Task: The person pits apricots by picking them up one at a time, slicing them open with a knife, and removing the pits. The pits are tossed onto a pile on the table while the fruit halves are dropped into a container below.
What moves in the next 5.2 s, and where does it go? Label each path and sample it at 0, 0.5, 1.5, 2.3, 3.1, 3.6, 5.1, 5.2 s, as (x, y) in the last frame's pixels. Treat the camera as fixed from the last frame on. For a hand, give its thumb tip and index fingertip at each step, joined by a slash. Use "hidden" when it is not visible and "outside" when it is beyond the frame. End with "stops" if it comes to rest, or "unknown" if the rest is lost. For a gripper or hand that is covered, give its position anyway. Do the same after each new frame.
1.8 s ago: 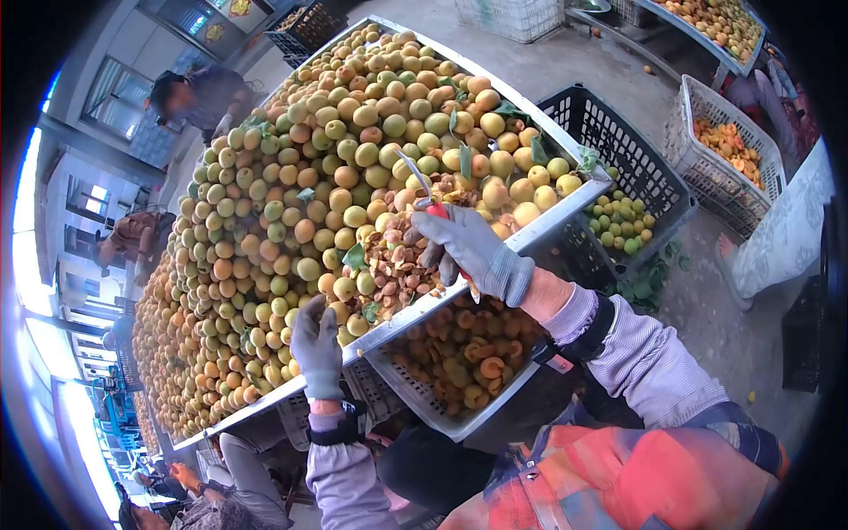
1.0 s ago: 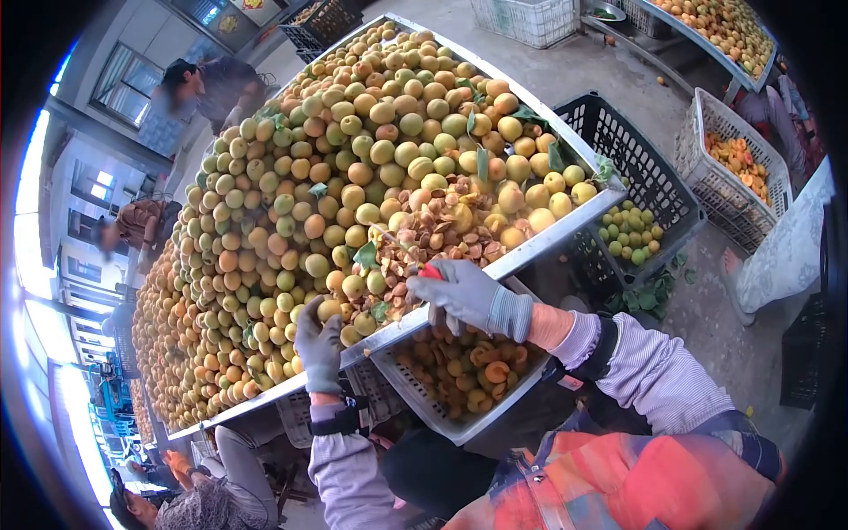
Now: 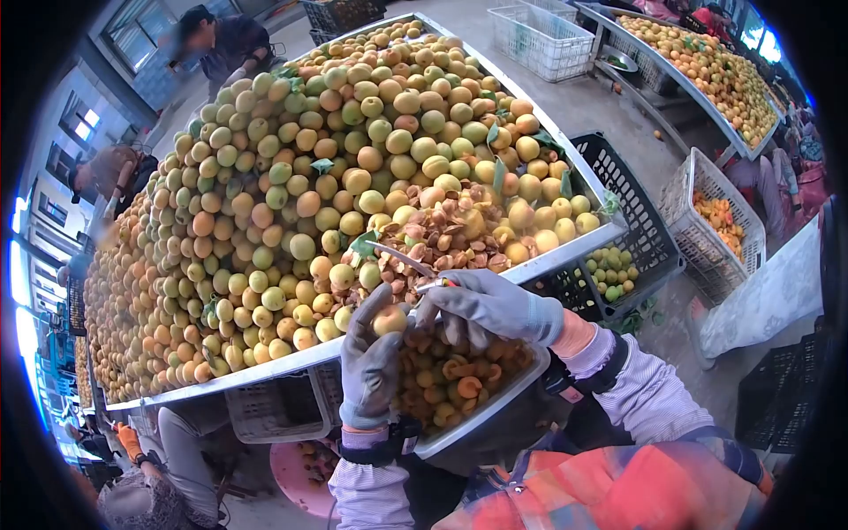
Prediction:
red-handled curved knife: (437, 281) (432, 309) (421, 330) (427, 301) (424, 326) (423, 330) (417, 342) (416, 342)
left hand: (397, 335)/(385, 296) (413, 343)/(400, 307) (390, 328)/(406, 313) (354, 316)/(381, 289) (380, 331)/(364, 286) (381, 334)/(364, 286) (373, 326)/(379, 296) (369, 324)/(385, 296)
right hand: (437, 290)/(427, 319) (431, 320)/(436, 338) (414, 343)/(427, 342) (444, 283)/(437, 343) (413, 333)/(424, 355) (413, 340)/(432, 357) (407, 355)/(416, 364) (405, 354)/(417, 360)

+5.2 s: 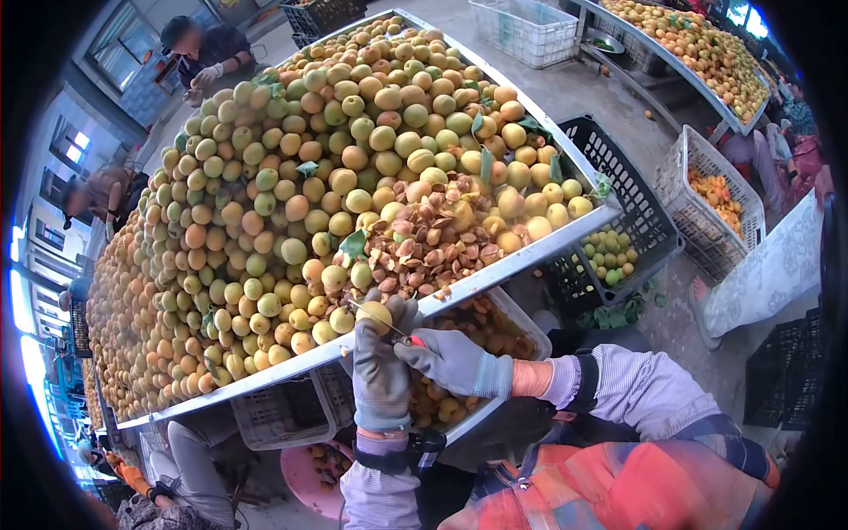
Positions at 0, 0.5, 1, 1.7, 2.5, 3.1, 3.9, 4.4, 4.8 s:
red-handled curved knife: (409, 339) (412, 337) (412, 333) (413, 334) (423, 296) (433, 273) (468, 238) (497, 239) (466, 289)
yellow-orange apricot: (374, 318) (385, 317) (387, 317) (391, 318) (418, 329) (395, 355) (414, 324) (468, 345) (459, 351)
left hand: (360, 325)/(376, 295) (367, 323)/(392, 297) (376, 322)/(383, 296) (372, 319)/(398, 304) (442, 337)/(406, 302) (381, 353)/(402, 326) (429, 337)/(405, 295) (475, 357)/(474, 324) (474, 364)/(481, 342)
right hand: (399, 353)/(413, 358) (401, 351)/(412, 354) (402, 347)/(419, 359) (402, 347)/(414, 346) (406, 316)/(420, 316) (428, 295)/(412, 298) (453, 243)/(440, 261) (463, 242)/(468, 286) (429, 310)/(442, 328)

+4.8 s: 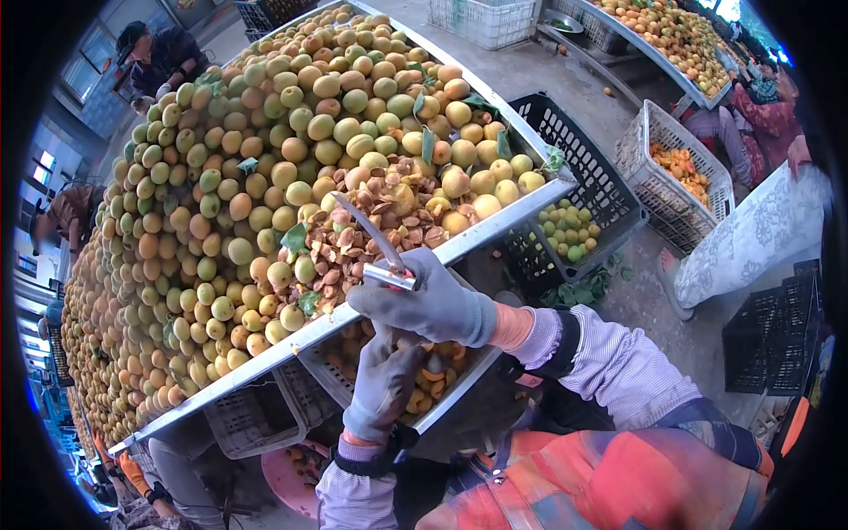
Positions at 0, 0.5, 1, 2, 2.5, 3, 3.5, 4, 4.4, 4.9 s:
red-handled curved knife: (396, 276) (422, 209) (433, 193) (508, 142) (492, 142) (497, 145) (491, 142) (503, 142) (486, 149) (453, 164)
yellow-orange apricot: (407, 342) (410, 335) (407, 310) hidden hidden hidden hidden hidden hidden hidden
yellow apricot half: (403, 199) (403, 199) (403, 199) (403, 199) (403, 199) (403, 199) (403, 199) (374, 191) (349, 184) (327, 197)
left hand: (424, 355)/(430, 330) (415, 346)/(414, 313) (408, 308)/(419, 293) (381, 213)/(366, 191) (325, 218)/(326, 197) (300, 202)/(312, 201) (378, 267)/(380, 242) (401, 199)/(413, 185) (347, 176)/(344, 170) (327, 203)/(326, 182)
right hand: (355, 301)/(375, 319) (401, 208)/(416, 255) (407, 188)/(413, 231) (499, 120)/(481, 147) (481, 127)/(462, 154) (480, 127)/(467, 154) (471, 128)/(450, 152) (481, 125)/(461, 147) (468, 133)/(446, 153) (430, 160)/(413, 183)

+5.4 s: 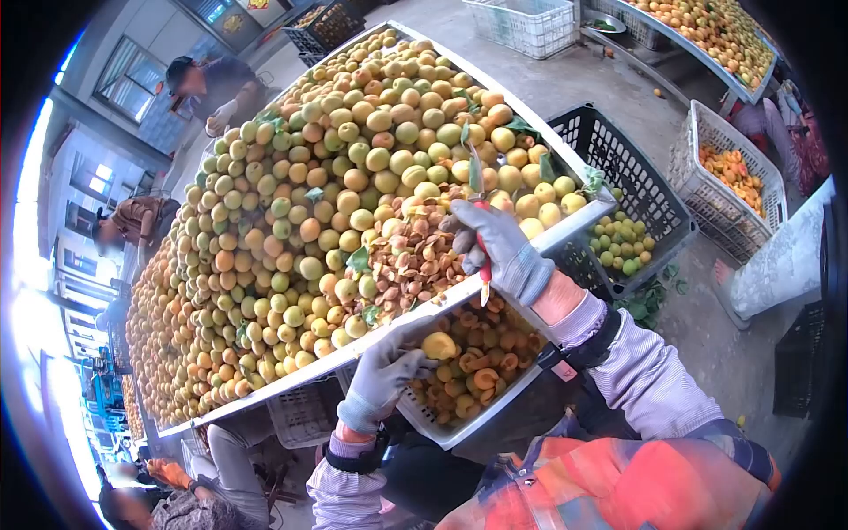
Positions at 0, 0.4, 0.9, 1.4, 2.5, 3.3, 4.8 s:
red-handled curved knife: (478, 203) (459, 222) (436, 253) (421, 283) (416, 320) (434, 331) (425, 339)
yellow-green apricot: hidden (300, 281) (299, 267) (355, 309) (394, 320) (407, 332) (381, 318)
left hand: (420, 351)/(424, 325) (307, 275)/(296, 268) (294, 270)/(290, 257) (338, 323)/(347, 288) (371, 323)/(392, 299) (392, 328)/(407, 321) (356, 328)/(381, 297)
right hand: (458, 203)/(449, 228) (435, 226)/(434, 250) (412, 260)/(423, 285) (399, 293)/(406, 321) (399, 339)/(410, 347) (426, 349)/(426, 347) (407, 360)/(425, 369)

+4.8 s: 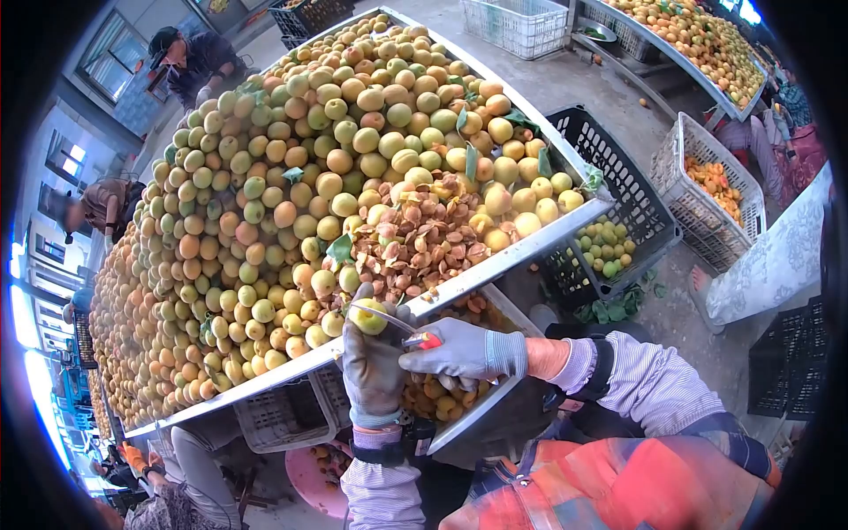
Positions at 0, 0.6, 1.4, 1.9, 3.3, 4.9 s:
red-handled curved knife: (420, 339) (423, 337) (422, 338) (419, 340) (421, 343) (425, 293)
yellow-green apricot: (370, 315) (381, 315) (385, 317) (383, 320) (391, 321) (417, 329)
left hand: (341, 327)/(368, 291) (358, 330)/(377, 292) (386, 323)/(387, 294) (384, 321)/(383, 295) (379, 323)/(396, 309) (439, 335)/(416, 302)
right hand: (401, 363)/(419, 373) (408, 346)/(418, 344) (405, 353)/(414, 350) (405, 357)/(414, 357) (406, 359)/(416, 357) (413, 311)/(404, 304)

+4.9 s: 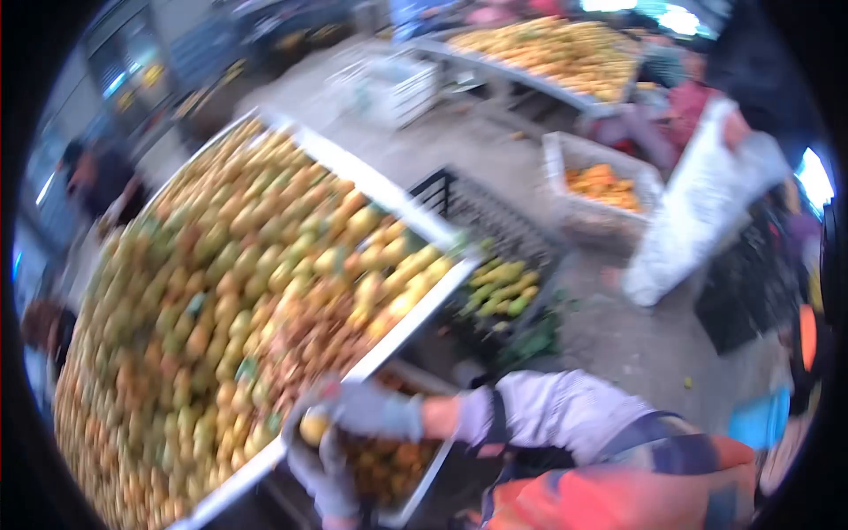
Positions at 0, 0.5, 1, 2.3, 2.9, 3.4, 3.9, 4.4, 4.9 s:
red-handled curved knife: (326, 391) (316, 396) (305, 401) (318, 404) (321, 345) (313, 407) (318, 367) (325, 366) (329, 355)
yellow-green apricot: (315, 427) hidden hidden (284, 442) (337, 442) (363, 451) (371, 444) (372, 443) (362, 445)

